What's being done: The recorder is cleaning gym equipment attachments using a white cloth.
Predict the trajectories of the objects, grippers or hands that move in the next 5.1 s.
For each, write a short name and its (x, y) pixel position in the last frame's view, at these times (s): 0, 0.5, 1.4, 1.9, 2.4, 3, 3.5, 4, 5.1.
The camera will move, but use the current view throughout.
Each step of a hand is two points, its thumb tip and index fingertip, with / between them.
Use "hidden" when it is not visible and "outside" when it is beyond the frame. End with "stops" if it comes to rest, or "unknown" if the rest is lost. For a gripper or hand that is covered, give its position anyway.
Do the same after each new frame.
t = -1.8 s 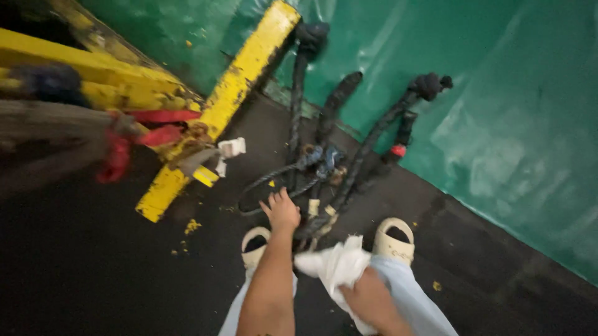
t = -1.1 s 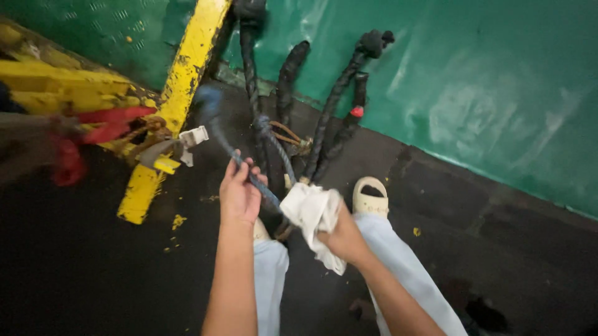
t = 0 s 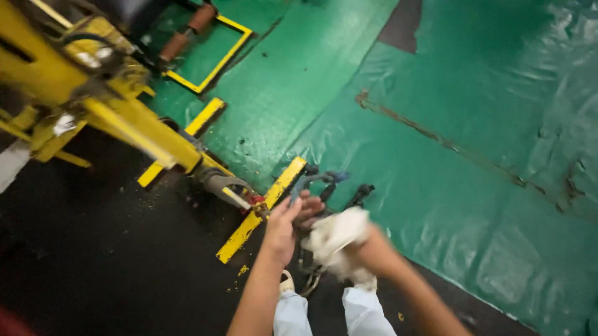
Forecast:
white cloth: (336, 241) (338, 226) (399, 169) (354, 186) (360, 189) (344, 217) (349, 219) (372, 160) (301, 204)
blue knotted rope loop: (310, 182) (300, 188) (270, 204) (316, 173) (333, 205) (306, 167) (308, 157) (320, 158) hidden
left hand: (296, 199)/(307, 193) (300, 176)/(347, 177) (267, 154)/(286, 146) (298, 181)/(287, 202) (337, 192)/(332, 199) (318, 170)/(328, 171) (322, 170)/(331, 159) (366, 190)/(340, 158) (308, 229)/(317, 213)
right hand: (344, 243)/(337, 226) (339, 253)/(341, 225) (395, 194)/(387, 181) (351, 203)/(354, 177) (351, 204)/(352, 181) (325, 236)/(323, 214) (319, 228)/(319, 190) (355, 206)/(352, 189) (327, 225)/(325, 195)

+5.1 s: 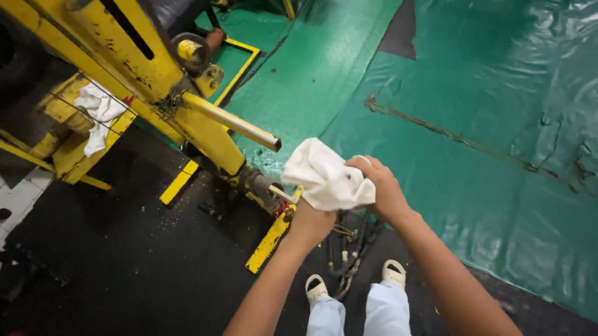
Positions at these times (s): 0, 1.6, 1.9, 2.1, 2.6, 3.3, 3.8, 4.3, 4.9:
white cloth: (327, 177) (363, 173) (367, 163) (369, 158) (362, 154) (335, 147) (330, 173) (316, 158) (340, 178)
blue knotted rope loop: hidden hidden hidden hidden hidden (303, 167) (309, 194) (319, 196) (332, 199)
right hand: (349, 194)/(347, 168) (388, 176)/(390, 158) (391, 175)/(394, 153) (388, 173)/(393, 149) (389, 172)/(389, 150) (347, 182)/(347, 173) (356, 210)/(341, 191) (325, 196)/(324, 173) (341, 213)/(345, 193)

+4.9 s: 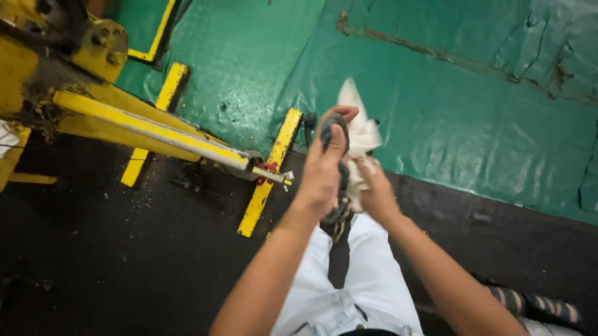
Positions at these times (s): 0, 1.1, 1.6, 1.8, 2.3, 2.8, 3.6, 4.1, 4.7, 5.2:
white cloth: (358, 135) (371, 184) (373, 194) (376, 195) (385, 185) (386, 185) (350, 181) (353, 184) (382, 169) (426, 155)
blue knotted rope loop: (336, 149) (277, 179) (261, 174) (253, 170) (241, 169) (222, 178) (222, 178) (222, 178) (222, 178) hidden
small brown rope loop: (329, 170) (329, 170) (329, 170) (329, 170) (329, 170) (329, 170) (329, 170) (318, 174) (396, 163) (411, 121)
left hand: (336, 128)/(347, 111) (286, 182)/(283, 167) (254, 182)/(252, 169) (254, 179)/(248, 166) (240, 165)/(239, 160) (297, 184)/(287, 168) (313, 163)/(307, 161) (313, 182)/(307, 178) (389, 191)/(387, 180) (403, 137)/(397, 130)
right hand: (366, 179)/(367, 153) (395, 196)/(384, 175) (390, 203)/(383, 184) (393, 204)/(386, 185) (404, 196)/(402, 177) (401, 190)/(399, 185) (358, 183)/(353, 182) (366, 195)/(361, 193) (390, 170)/(383, 175) (428, 170)/(415, 163)

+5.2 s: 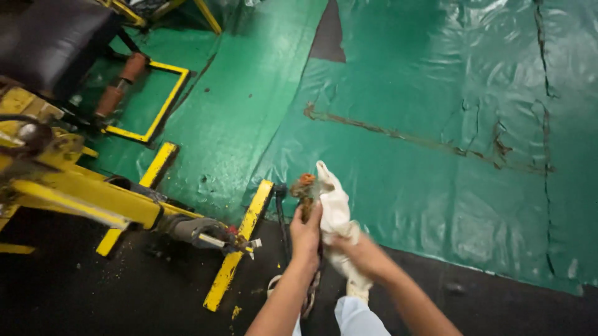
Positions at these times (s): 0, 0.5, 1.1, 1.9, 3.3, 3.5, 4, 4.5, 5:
white cloth: (338, 219) (332, 181) (334, 150) (300, 175) (351, 201) (293, 170) (288, 175) (306, 158) (308, 150)
small brown rope loop: (304, 191) (316, 161) hidden hidden (267, 195) (264, 198) (257, 210) (246, 228) (290, 175)
left hand: (315, 205)/(315, 200) (325, 200)/(330, 188) (332, 200)/(334, 192) (264, 175)/(281, 153) (237, 170)/(238, 148) (273, 182)/(280, 157) (270, 190)/(249, 165) (241, 209)/(207, 203) (278, 197)/(274, 179)
right hand: (339, 232)/(333, 227) (322, 209)/(330, 180) (317, 180)/(334, 139) (305, 209)/(298, 176) (352, 215)/(347, 187) (286, 222)/(279, 183) (295, 194)/(287, 174) (313, 191)/(308, 165) (298, 156)/(300, 146)

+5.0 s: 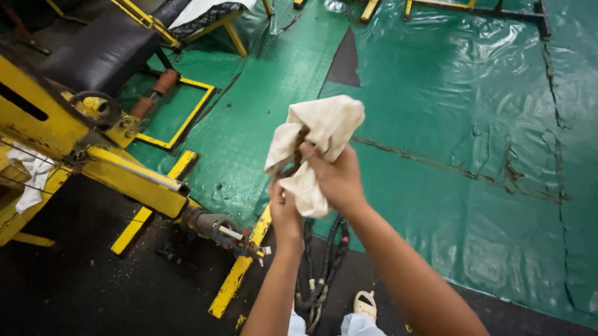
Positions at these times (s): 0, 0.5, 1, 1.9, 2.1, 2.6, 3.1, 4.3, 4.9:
white cloth: (313, 145) (345, 138) (331, 174) (313, 179) (344, 192) (354, 191) (366, 178) (349, 209) (323, 276)
small brown rope loop: (295, 159) (273, 171) (262, 153) (313, 132) (290, 152) (328, 175) (336, 175) (265, 241) (250, 261)
left hand: (285, 187)/(283, 173) (281, 178)/(286, 166) (274, 165)/(275, 151) (314, 173)/(314, 161) (294, 161)/(292, 143) (326, 185)/(329, 171) (331, 194)/(333, 176) (269, 246)/(265, 243) (256, 266)/(249, 266)
right hand: (304, 148)/(306, 142) (337, 151)/(332, 142) (338, 185)/(336, 165) (328, 190)/(328, 165) (347, 198)/(349, 183) (361, 188)/(358, 182) (367, 167)/(361, 164) (340, 208)/(344, 202) (313, 270)/(317, 263)

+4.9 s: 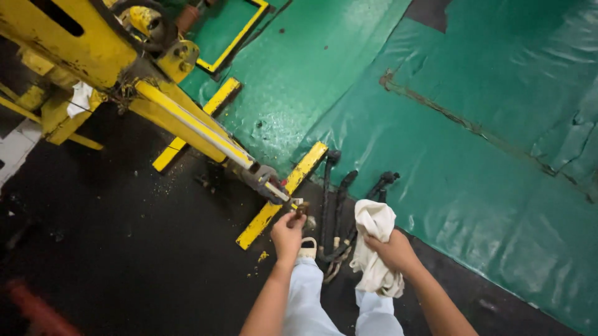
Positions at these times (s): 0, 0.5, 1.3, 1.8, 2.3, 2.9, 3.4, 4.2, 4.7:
white cloth: (376, 247) (364, 246) (340, 243) (348, 253) (348, 248) (361, 253) (398, 244) (396, 234) (433, 193)
small brown rope loop: (300, 213) (297, 224) (304, 201) (295, 193) (287, 194) (287, 194) hidden hidden hidden
long black tricep rope with knobbed ends: (333, 238) (333, 238) (333, 238) (333, 238) (333, 238) (338, 230) (360, 180) (415, 179) (414, 193)
left hand: (304, 217)/(296, 214) (294, 223)/(288, 222) (297, 205)/(296, 204) (288, 199)/(288, 199) (320, 234)/(322, 230) (334, 248)/(336, 247) (374, 187)/(369, 165) (516, 177)/(504, 109) (583, 189)/(569, 107)
right hand: (367, 239)/(371, 231) (360, 238)/(365, 236) (338, 238)/(339, 238) (347, 247)/(350, 248) (354, 242)/(355, 244) (367, 248)/(365, 249) (420, 245)/(409, 240) (413, 237)/(420, 220) (414, 219)/(416, 198)

